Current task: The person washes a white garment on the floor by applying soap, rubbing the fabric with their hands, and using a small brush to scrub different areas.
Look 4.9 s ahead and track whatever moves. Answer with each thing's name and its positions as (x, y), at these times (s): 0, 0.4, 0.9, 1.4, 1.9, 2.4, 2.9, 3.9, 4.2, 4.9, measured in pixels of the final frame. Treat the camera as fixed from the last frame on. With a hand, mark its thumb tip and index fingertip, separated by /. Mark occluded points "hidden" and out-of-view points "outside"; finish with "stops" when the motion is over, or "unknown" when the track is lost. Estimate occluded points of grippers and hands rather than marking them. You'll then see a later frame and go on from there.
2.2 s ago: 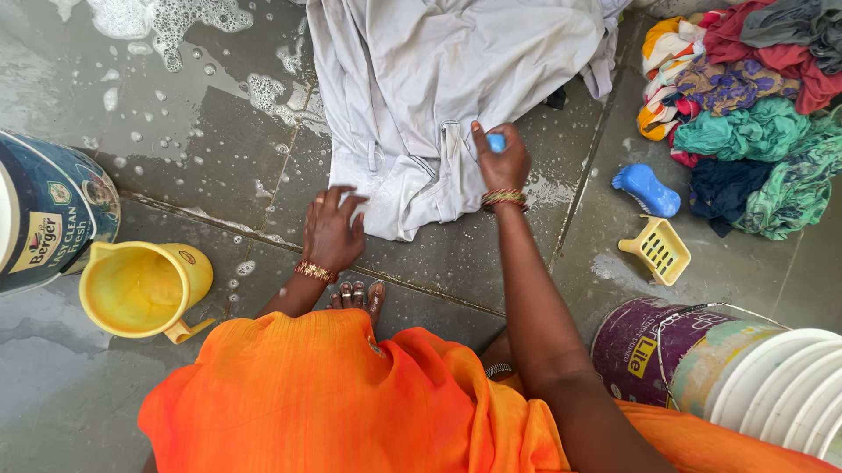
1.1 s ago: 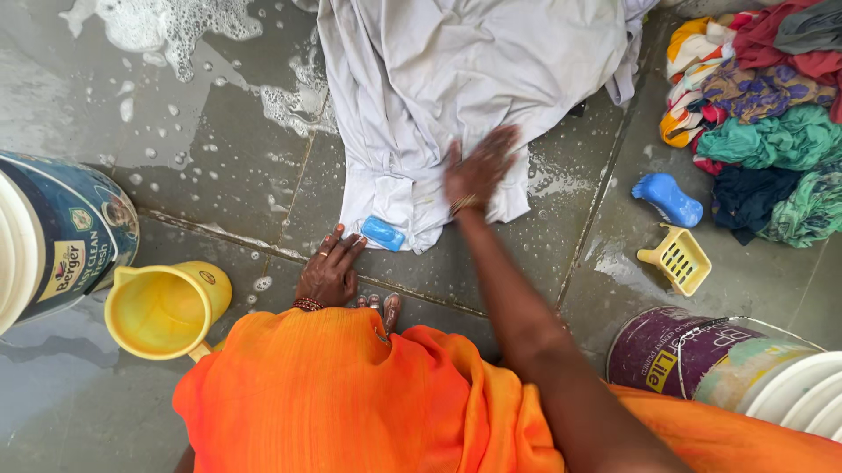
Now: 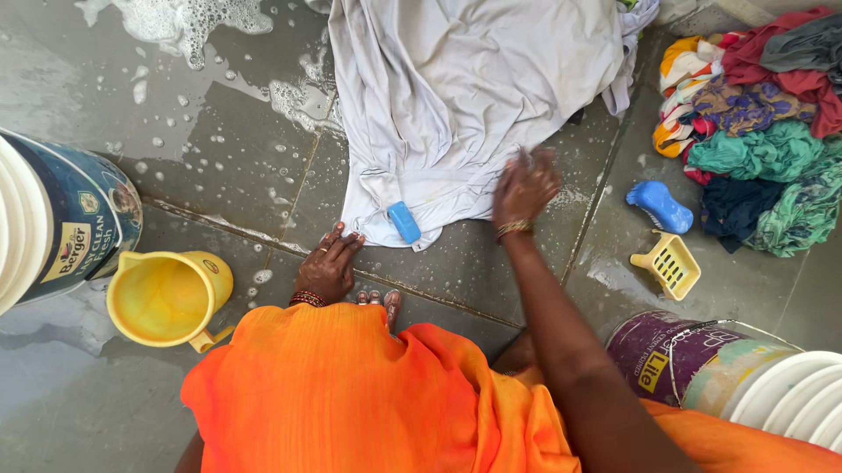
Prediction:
white garment: (460, 99) (460, 102) (450, 104) (452, 107) (448, 114) (458, 112) (453, 102) (461, 100) (464, 96) (467, 78)
blue soap bar: (404, 222) (452, 192) (435, 193) (456, 188) (407, 210) (365, 230) (363, 219) (386, 172) (429, 115) hidden
left hand: (346, 258)/(361, 236) (344, 260)/(361, 235) (341, 266)/(362, 240) (348, 263)/(359, 241) (341, 263)/(346, 253) (351, 257)/(346, 247) (350, 257)/(346, 247) (348, 251)/(341, 244) stops
right hand: (501, 160)/(527, 141) (442, 187)/(451, 169) (421, 196)/(429, 173) (442, 195)/(447, 187) (407, 221)/(407, 214) (380, 231)/(382, 219) (372, 225)/(371, 208) (392, 170)/(403, 157) (410, 117)/(427, 110) (343, 187)/(349, 168)

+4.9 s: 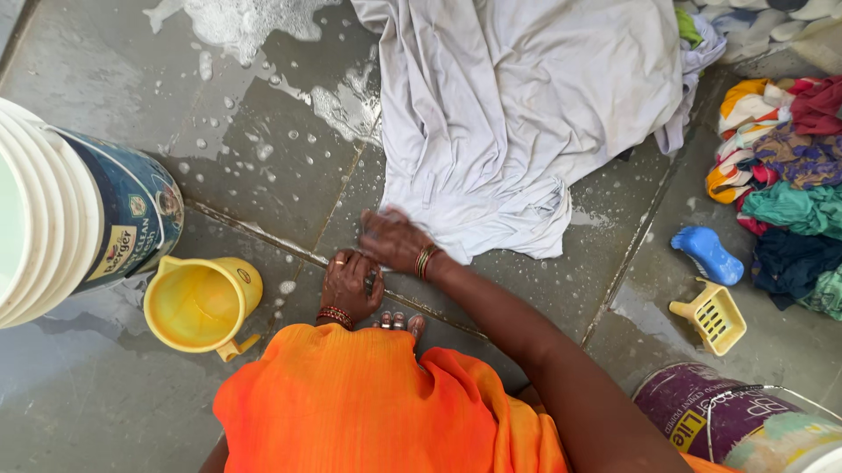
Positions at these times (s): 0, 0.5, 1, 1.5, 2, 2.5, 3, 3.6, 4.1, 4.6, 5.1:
white garment: (510, 112) (504, 121) (502, 124) (495, 131) (489, 135) (490, 135) (488, 134) (490, 133) (493, 126) (492, 119) (497, 120)
left hand: (378, 276)/(370, 270) (375, 274)/(368, 269) (375, 278)/(367, 271) (373, 274)/(367, 269) (374, 276)/(368, 271) (376, 274)/(369, 269) (375, 273)/(369, 268) (375, 272)/(370, 267) (375, 272)/(368, 265) (376, 269)/(367, 264) (375, 249)/(363, 236)
right hand: (378, 209)/(386, 191) (372, 230)/(372, 219) (397, 212)/(409, 209) (396, 230)/(408, 219) (481, 181)/(483, 185) (535, 157)/(584, 144) (533, 175)/(590, 166) (517, 186)/(565, 174) (394, 218)/(425, 181) (407, 224)/(430, 193) (557, 188)/(586, 175)

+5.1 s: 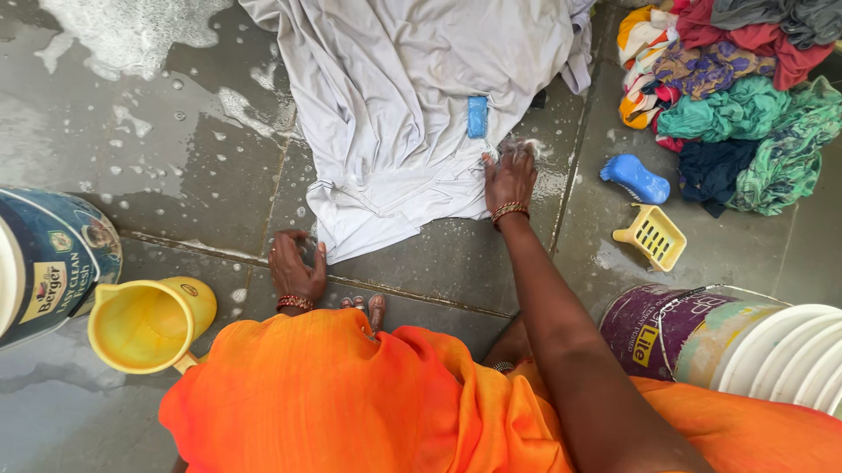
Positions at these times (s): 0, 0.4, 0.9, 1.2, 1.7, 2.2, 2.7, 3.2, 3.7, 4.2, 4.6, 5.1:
white garment: (414, 99) (417, 95) (411, 109) (412, 107) (406, 104) (406, 110) (407, 112) (408, 111) (411, 116) (410, 119) (413, 127) (422, 116)
left hand: (322, 245)/(307, 235) (371, 207)/(365, 196) (417, 232)/(403, 189) (379, 167)/(355, 131) (383, 185)/(353, 150) (383, 188)/(350, 151) (378, 177)/(344, 139) (341, 154)/(305, 128) (325, 135)/(286, 105) (318, 123)/(280, 103) (345, 130)/(312, 95) (349, 215)/(346, 198)
right hand: (489, 154)/(514, 137) (407, 185)/(404, 171) (408, 202)/(421, 165) (411, 201)/(425, 167) (410, 208)/(424, 172) (413, 208)/(426, 173) (416, 212)/(428, 177) (417, 211)/(431, 175) (417, 214)/(434, 178) (419, 215)/(434, 180) (424, 217)/(436, 181) (417, 254)/(417, 233)

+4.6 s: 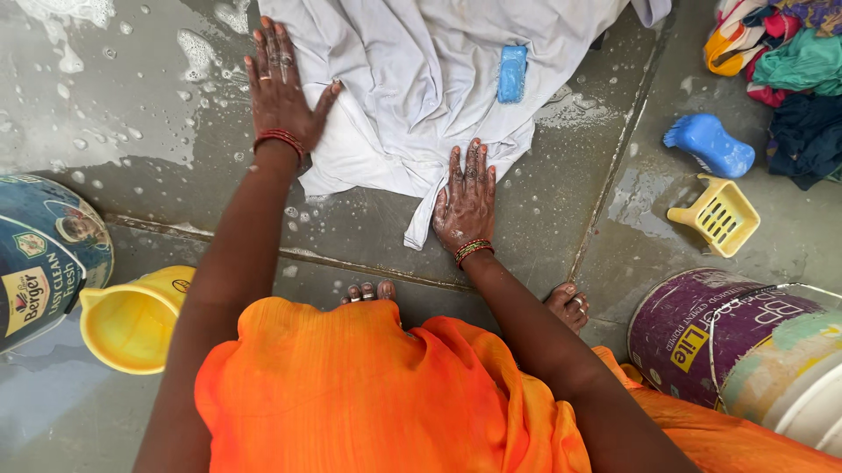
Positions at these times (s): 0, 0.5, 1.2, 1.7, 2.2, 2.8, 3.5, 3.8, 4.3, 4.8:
white garment: (428, 79) (439, 61) (429, 85) (432, 84) (398, 86) (384, 82) (300, 62) (303, 62) (250, 72) (260, 69)
blue soap bar: (512, 74) (512, 74) (510, 62) (497, 73) (515, 78) (499, 107) (590, 45) (502, 25) (383, 90) outside
left hand: (341, 88)/(295, 41) (355, 192)/(349, 172) (354, 217)/(328, 175) (368, 225)/(363, 217) (325, 296)/(318, 289) (287, 179)/(284, 127) (346, 219)/(328, 220) (347, 216)/(328, 204) (340, 211)/(323, 205) (339, 214)/(324, 205)
right hand: (443, 192)/(457, 148) (436, 233)/(436, 208) (489, 73)/(505, 37) (474, 86)/(495, 65) (497, 90)/(511, 73) (491, 97)/(506, 88) (584, 35)/(600, 22) (487, 1)/(504, 5) (366, 101)/(369, 91) outside

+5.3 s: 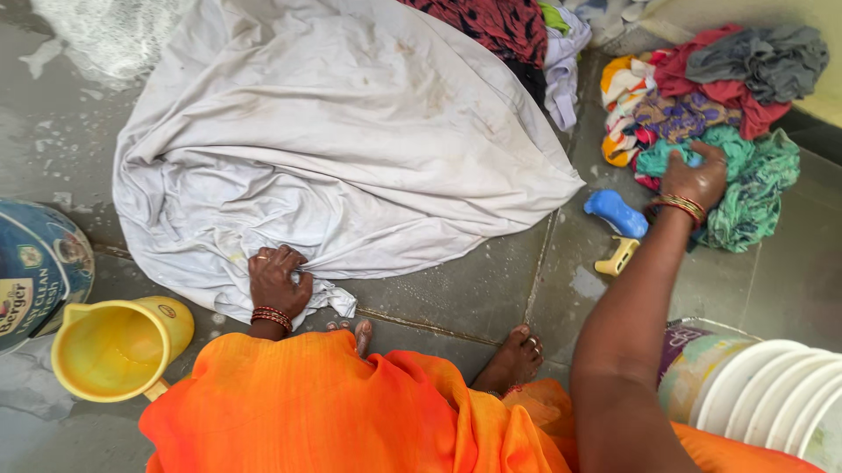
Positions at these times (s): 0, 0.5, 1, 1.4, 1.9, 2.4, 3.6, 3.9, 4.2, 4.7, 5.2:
white garment: (335, 151) (346, 160) (341, 133) (331, 153) (342, 161) stops
blue soap bar: hidden hidden hidden hidden (507, 202) (377, 220) (333, 205) (333, 205) (302, 180) (241, 130) (297, 145)
yellow plastic mug: (121, 347) (121, 347) (121, 347) (121, 347) (161, 320) (384, 310) (68, 385) stops
left hand: (306, 272)/(303, 263) (297, 237)/(252, 206) (317, 234)/(303, 210) (288, 296)/(267, 282) (192, 356)/(174, 346) (382, 275)/(362, 276) (314, 185)/(278, 155) (401, 230)/(404, 192) (329, 151)/(301, 116) (251, 155)/(223, 119) (261, 186)/(223, 156)
right hand: (675, 152)/(693, 150) (484, 167)/(497, 143) (495, 174)/(503, 154) (477, 216)/(482, 192) (506, 188)/(502, 192) (377, 200)/(367, 195) (410, 225)/(437, 192) (415, 225)/(432, 193) (417, 230)/(434, 199) stops

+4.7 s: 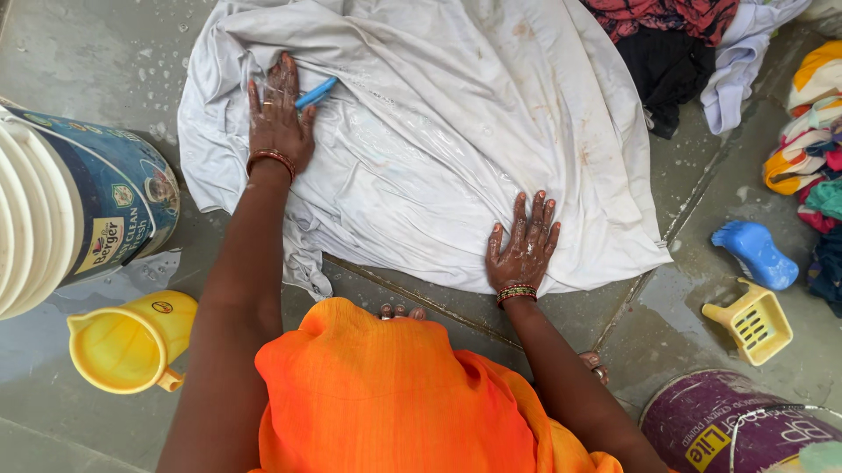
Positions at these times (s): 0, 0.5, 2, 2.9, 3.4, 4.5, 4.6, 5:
blue soap bar: (316, 92) (395, 114) stops
left hand: (327, 112)/(300, 66) (334, 151)/(296, 111) (417, 232)/(396, 190) (360, 167)/(342, 126) (470, 277)/(475, 235) (496, 244)/(503, 198) (491, 255)/(508, 215) (450, 197)/(434, 149)
right hand: (500, 227)/(526, 193) (501, 231)/(527, 198) (507, 243)/(526, 210) (512, 245)/(527, 211) (510, 244)/(524, 210) stops

